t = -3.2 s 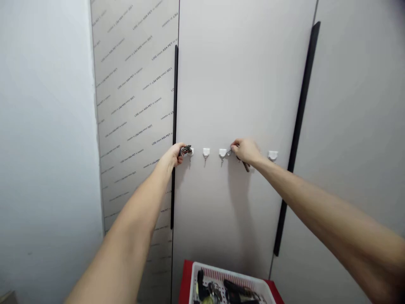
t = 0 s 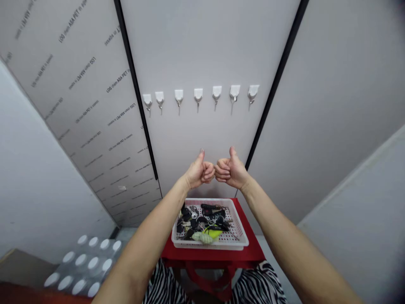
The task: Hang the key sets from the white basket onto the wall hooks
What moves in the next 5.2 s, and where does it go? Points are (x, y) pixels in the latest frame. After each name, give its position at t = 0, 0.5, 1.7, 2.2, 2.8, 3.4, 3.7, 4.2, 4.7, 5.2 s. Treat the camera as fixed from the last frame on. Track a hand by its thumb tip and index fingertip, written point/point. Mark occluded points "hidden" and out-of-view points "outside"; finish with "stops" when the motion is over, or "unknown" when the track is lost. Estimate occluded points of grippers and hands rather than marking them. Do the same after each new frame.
black car fob with leather strap: (212, 209) (212, 209) (211, 212) (211, 195) (236, 161) (248, 131) (244, 134) (245, 127) stops
green charm key set with black strap: (208, 236) (208, 236) (208, 236) (208, 236) (208, 236) (208, 236) (208, 236) (208, 236) (208, 236) (208, 217)
left hand: (202, 149)/(205, 173) (207, 165)/(210, 183) (208, 224)/(207, 224) (220, 205)/(216, 202) (241, 159)/(243, 161) (251, 129)/(254, 128) (248, 132)/(251, 130) (212, 185)/(215, 182) (197, 217)/(201, 211) (195, 215)/(201, 212)
right hand: (234, 146)/(229, 168) (225, 167)/(227, 186) (214, 213)/(213, 209) (217, 198)/(215, 193) (247, 138)/(239, 142) (257, 104)/(250, 114) (252, 108)/(247, 119) (224, 180)/(220, 179) (211, 223)/(204, 221) (210, 214)/(209, 217)

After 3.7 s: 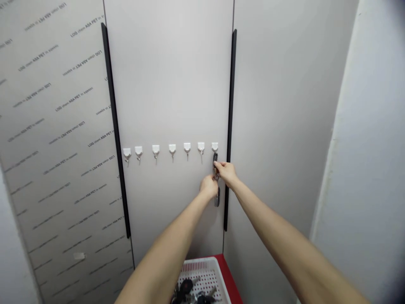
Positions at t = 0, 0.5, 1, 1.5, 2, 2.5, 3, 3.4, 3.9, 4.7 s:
green charm key set with black strap: outside outside outside (186, 294) outside outside (204, 261) (206, 254) (196, 287) (202, 226)
left hand: (215, 181)/(218, 179) (188, 243)/(191, 238) (171, 297)/(176, 286) (168, 294)/(176, 286) outside (184, 283)/(188, 286) (189, 266)/(191, 266) (186, 270)/(189, 262) (187, 257)/(193, 247) (205, 211)/(208, 211)
right hand: (215, 162)/(213, 169) (199, 234)/(196, 233) outside/(180, 303) (186, 289)/(186, 294) (195, 263)/(193, 264) (187, 297)/(186, 292) (201, 246)/(202, 255) (208, 241)/(208, 250) (188, 261)/(185, 256) (202, 179)/(205, 183)

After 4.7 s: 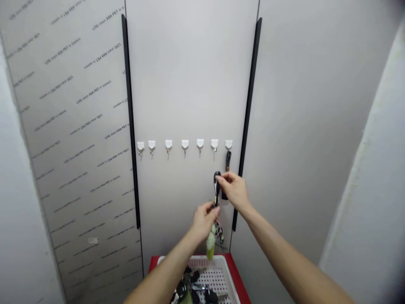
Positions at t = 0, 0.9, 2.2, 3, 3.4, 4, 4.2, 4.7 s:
green charm key set with black strap: (214, 224) (217, 193) (209, 196) stops
left hand: (218, 209)/(221, 210) (213, 186)/(210, 181) (186, 295)/(186, 280) (180, 287)/(184, 277) (174, 273)/(179, 266) (178, 283)/(184, 280) (176, 273)/(180, 265) (175, 262)/(180, 253)
right hand: (217, 177)/(219, 181) (216, 160)/(217, 159) (198, 264)/(199, 270) (209, 257)/(209, 255) (196, 290)/(195, 282) (202, 300)/(200, 289) (200, 294)/(203, 290) (196, 256)/(195, 254)

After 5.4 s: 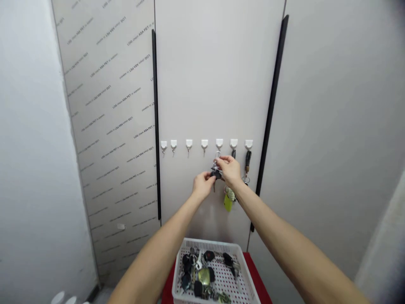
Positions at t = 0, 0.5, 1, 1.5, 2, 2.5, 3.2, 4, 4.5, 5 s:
key bunch with silver clip: hidden hidden hidden hidden hidden (197, 254) (202, 254) (206, 252) (207, 199) (204, 170)
left hand: (214, 178)/(215, 177) (214, 183)/(215, 181) (194, 258)/(199, 255) (193, 259)/(198, 256) (190, 246)/(192, 243) (193, 253)/(196, 251) (197, 262)/(198, 248) (200, 247)/(203, 247) (207, 201)/(208, 199) (203, 174)/(201, 170)
right hand: (216, 159)/(219, 159) (221, 162)/(222, 160) (210, 267)/(206, 265) (207, 277)/(204, 268) (213, 297)/(209, 290) (200, 253)/(199, 255) (206, 241)/(206, 247) (210, 247)/(208, 244) (205, 187)/(204, 188) (203, 156)/(203, 156)

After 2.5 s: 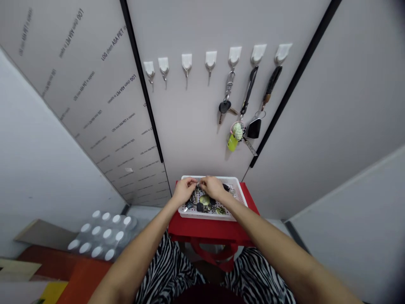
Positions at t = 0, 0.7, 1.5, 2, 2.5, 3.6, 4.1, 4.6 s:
key bunch with silver clip: (199, 186) (204, 186) (208, 184) (211, 138) (208, 104) stops
bunch of black-headed keys: (228, 188) (228, 188) (228, 188) (228, 188) (228, 188) (220, 189) (220, 186) (216, 185)
left hand: (195, 185)/(198, 184) (199, 191)/(200, 181) (202, 181)/(205, 181) (211, 139)/(213, 136) (206, 107)/(204, 104) (204, 197)/(207, 192) (207, 198)/(207, 195) (212, 193)/(212, 189)
right hand: (202, 185)/(201, 186) (208, 176)/(208, 180) (212, 180)/(210, 178) (210, 121)/(208, 123) (208, 79)/(207, 81) (219, 189)/(216, 187) (220, 181)/(219, 181) (217, 176)/(218, 177)

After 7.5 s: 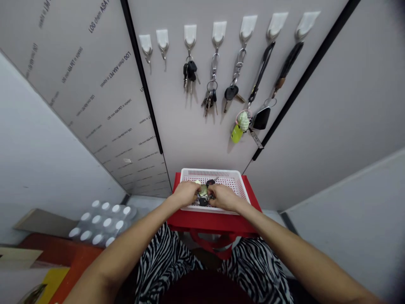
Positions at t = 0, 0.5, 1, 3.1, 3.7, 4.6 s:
small ring of black-headed keys: (190, 189) (191, 189) (193, 190) (163, 75) (164, 81) (164, 81)
small dark key set: (211, 182) (211, 182) (211, 182) (211, 182) (212, 184) (198, 172)
key set with olive-gold fob: (203, 193) (210, 194) (219, 194) (215, 202) stops
right hand: (212, 201)/(209, 197) (218, 182)/(218, 181) (226, 182)/(225, 184) (168, 65)/(164, 62) (217, 189)/(216, 189) (201, 165)/(201, 168)

